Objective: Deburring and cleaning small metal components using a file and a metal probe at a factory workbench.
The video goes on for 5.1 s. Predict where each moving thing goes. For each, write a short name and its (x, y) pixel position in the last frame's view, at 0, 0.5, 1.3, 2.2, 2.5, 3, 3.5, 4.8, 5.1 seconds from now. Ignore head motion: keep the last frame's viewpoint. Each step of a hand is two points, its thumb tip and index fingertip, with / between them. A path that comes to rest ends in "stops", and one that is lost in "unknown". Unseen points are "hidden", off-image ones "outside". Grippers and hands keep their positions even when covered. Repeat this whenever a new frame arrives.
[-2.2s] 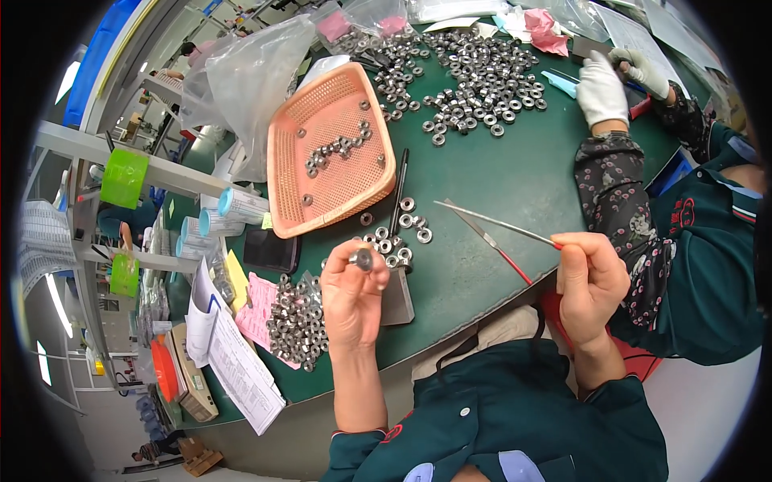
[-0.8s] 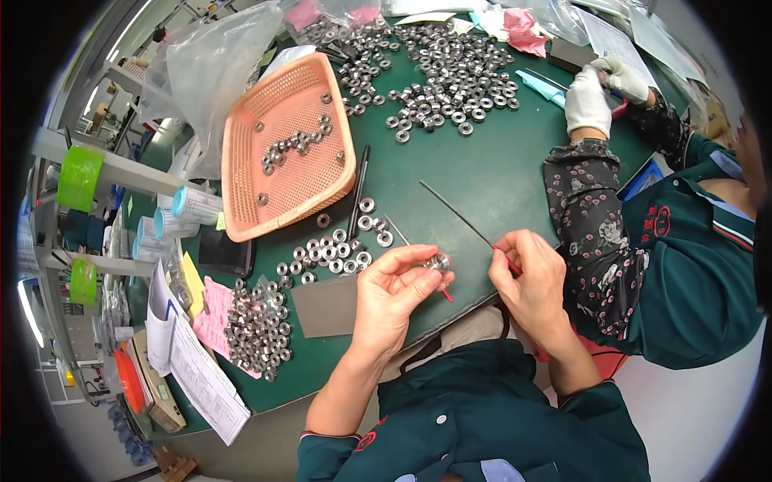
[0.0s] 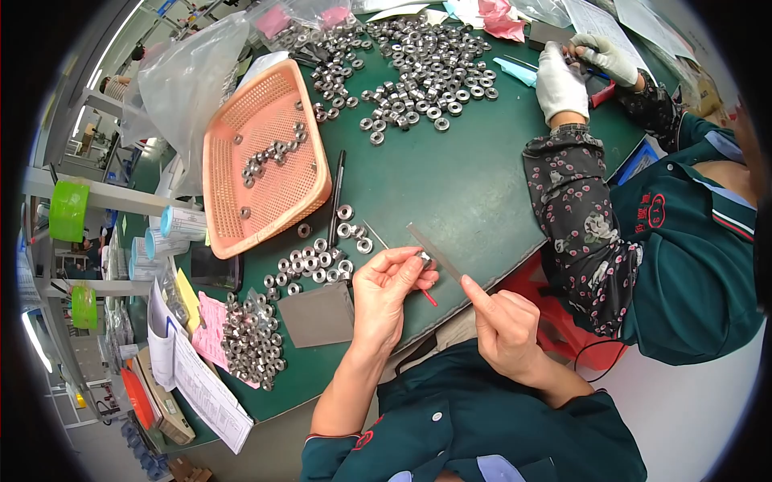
flat metal file with red handle: (456, 276) (434, 254) (444, 243) (422, 246) (437, 254) (438, 281) (430, 266) (416, 248) (416, 247)
small shiny metal ring: (426, 258) (432, 260) (429, 267) (434, 269) (411, 257) (403, 255) (409, 257) (429, 267) (426, 265)
left hand: (414, 261)/(417, 251) (423, 268)/(424, 256) (422, 271)/(423, 258) (426, 275)/(425, 258) (400, 260)/(403, 247) (394, 258)/(398, 247) (401, 261)/(401, 247) (423, 275)/(422, 257) (420, 276)/(420, 256)
right hand: (477, 307)/(464, 278) (463, 294)/(446, 259) (461, 276)/(457, 250) (440, 274)/(437, 276) (466, 289)/(458, 253) (469, 314)/(450, 284) (466, 304)/(448, 270) (436, 270)/(432, 274) (434, 268)/(429, 273)

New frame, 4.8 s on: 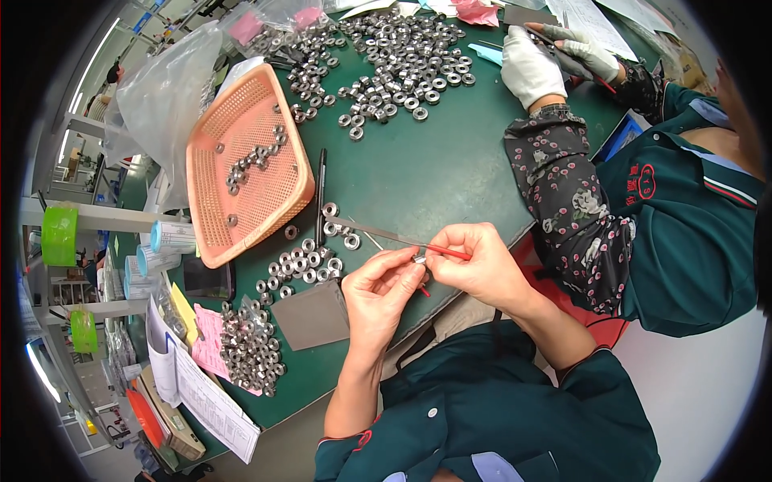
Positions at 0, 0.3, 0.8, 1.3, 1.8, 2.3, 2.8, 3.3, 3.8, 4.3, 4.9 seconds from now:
flat metal file with red handle: (404, 239) (404, 237) (412, 251) (412, 255) (403, 247) (425, 217) (423, 218) (421, 215) (437, 210) (446, 206) (444, 207)
small shiny metal ring: (420, 257) (416, 255) (393, 248) (394, 251) (402, 255) (411, 257) (418, 257) (409, 252) (401, 251) (380, 249) (380, 250)
left hand: (414, 266)/(412, 247) (411, 267)/(410, 246) (384, 254)/(384, 240) (384, 255)/(384, 243) (391, 260)/(391, 246) (403, 263)/(403, 247) (414, 267)/(410, 246) (402, 259)/(407, 240) (384, 252)/(400, 232) (351, 241)/(379, 236) (356, 240)/(386, 240)
right hand: (426, 259)/(423, 264) (424, 258)/(420, 263) (452, 280)/(431, 253) (455, 294)/(430, 267) (441, 279)/(417, 249) (427, 247)/(424, 253) (429, 259)/(429, 263) (425, 255)/(425, 263) (433, 250)/(435, 258) stops

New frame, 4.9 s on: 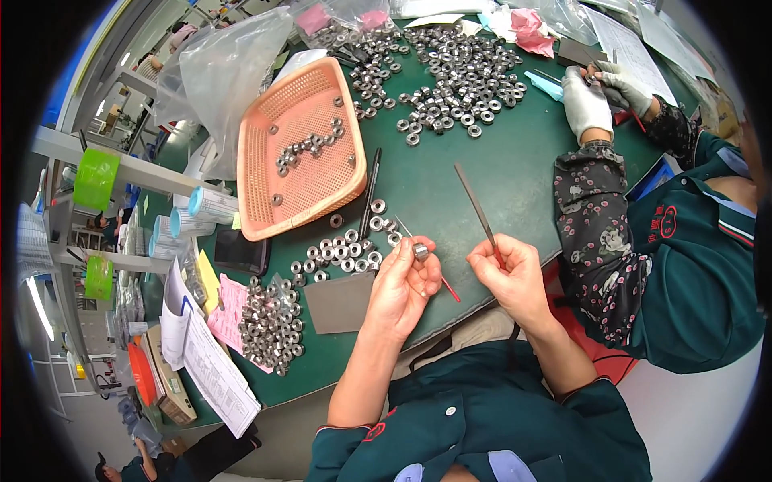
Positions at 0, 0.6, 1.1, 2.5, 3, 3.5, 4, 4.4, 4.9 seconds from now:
flat metal file with red handle: (484, 222) (481, 222) (479, 222) (476, 257) (468, 262) (478, 262) stops
small shiny metal ring: (420, 252) (421, 255) (409, 245) hidden hidden (312, 204) stops
small shiny metal ring: hidden hidden hidden hidden (444, 123) (450, 150) (442, 166) (437, 173) hidden
left hand: (398, 239)/(426, 244) (405, 242)/(432, 247) (393, 245)/(422, 240) (431, 125)/(428, 120) (440, 135)/(437, 123) (441, 146)/(446, 140) (435, 161)/(439, 156) (432, 167)/(436, 161) (407, 217)/(414, 196)

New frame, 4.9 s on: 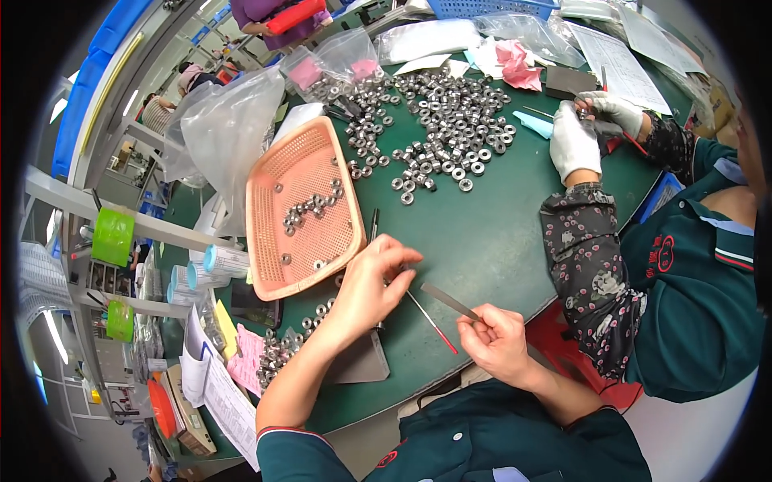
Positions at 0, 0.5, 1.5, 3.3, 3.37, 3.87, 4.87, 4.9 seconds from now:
flat metal file with red handle: (473, 316) (469, 317) (473, 321) (455, 299) stops
gray sanding sponge: (355, 358) (355, 358) (355, 358) (355, 358) (355, 358) (350, 352) (357, 325) (358, 325)
small shiny metal ring: hidden hidden hidden (303, 347) (305, 354) (298, 386) (317, 373) (318, 372)
left hand: (405, 277)/(410, 257) (350, 302)/(355, 294) (426, 187)/(424, 174) (291, 356)/(292, 333) (293, 364)/(294, 342) (290, 396)/(288, 378) (307, 384)/(310, 364) (307, 383)/(310, 363)
right hand: (460, 328)/(466, 327) (459, 326)/(465, 326) (460, 325)/(465, 324) (460, 324)/(457, 301) (429, 345)/(425, 315) (370, 378)/(330, 341) (365, 355)/(341, 313) (365, 357)/(340, 315)

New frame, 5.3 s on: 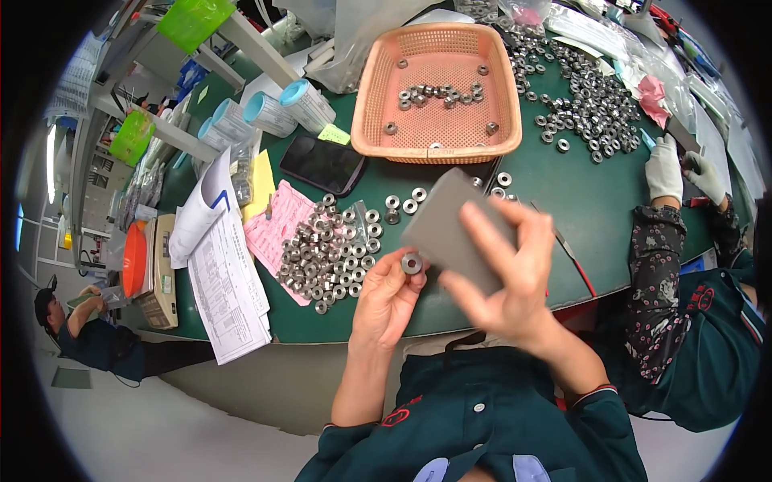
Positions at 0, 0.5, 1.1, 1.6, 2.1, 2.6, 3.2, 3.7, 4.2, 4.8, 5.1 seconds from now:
gray sanding sponge: (460, 234) (501, 233) (490, 243) (439, 273) (448, 256) (501, 230) (460, 255) (481, 230) (425, 256) stops
small shiny metal ring: (411, 264) (403, 252) (403, 249) (404, 253) (405, 256) (406, 260) (398, 252) (387, 284) (365, 244) (497, 233) (504, 234)
left hand: (390, 274)/(404, 250) (390, 263)/(393, 239) (390, 259)/(396, 237) (403, 270)/(405, 251) (407, 271)/(413, 251) (396, 269)/(399, 247) (389, 264)/(389, 242) (376, 287)/(377, 264) (356, 258)/(353, 237) (471, 223)/(499, 223) (482, 223)/(497, 230)
right hand: (450, 277)/(463, 216) (484, 264)/(503, 209) (472, 278)/(488, 221) (440, 308)/(444, 249) (441, 293)/(449, 238) (484, 257)/(504, 204) (448, 292)/(457, 236) (460, 268)/(472, 213) (428, 291)/(427, 234) (540, 275)/(552, 278) (553, 272)/(561, 277)

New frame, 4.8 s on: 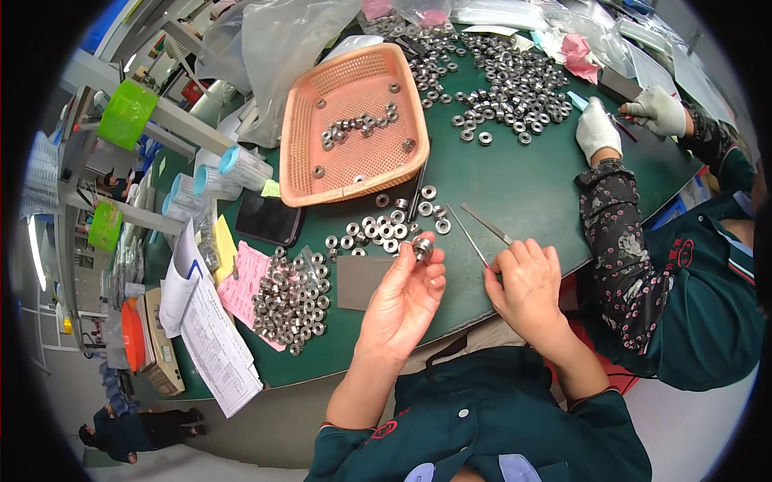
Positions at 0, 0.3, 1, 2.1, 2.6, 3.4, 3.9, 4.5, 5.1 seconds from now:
thin round metal probe with red handle: (475, 247) (483, 240) (521, 252) (517, 290) (507, 291) (497, 284) (483, 266) (485, 276) (471, 287)
small shiny metal ring: (423, 247) (433, 245) (463, 240) (461, 252) (451, 256) (444, 255) (439, 264) (399, 254) (419, 281)
left hand: (394, 245)/(424, 237) (408, 241)/(425, 244) (445, 237)/(456, 226) (463, 267)/(453, 238) (446, 271)/(440, 241) (447, 268)/(443, 244) (437, 271)/(439, 256) (390, 267)/(390, 239) (420, 297)/(424, 272)
right hand: (490, 273)/(501, 273) (500, 267)/(510, 270) (534, 290)/(529, 280) (546, 308)/(540, 304) (532, 307)/(526, 302) (523, 299)/(520, 293) (515, 266)/(520, 265) (513, 281)/(519, 279) (491, 293)/(498, 285)

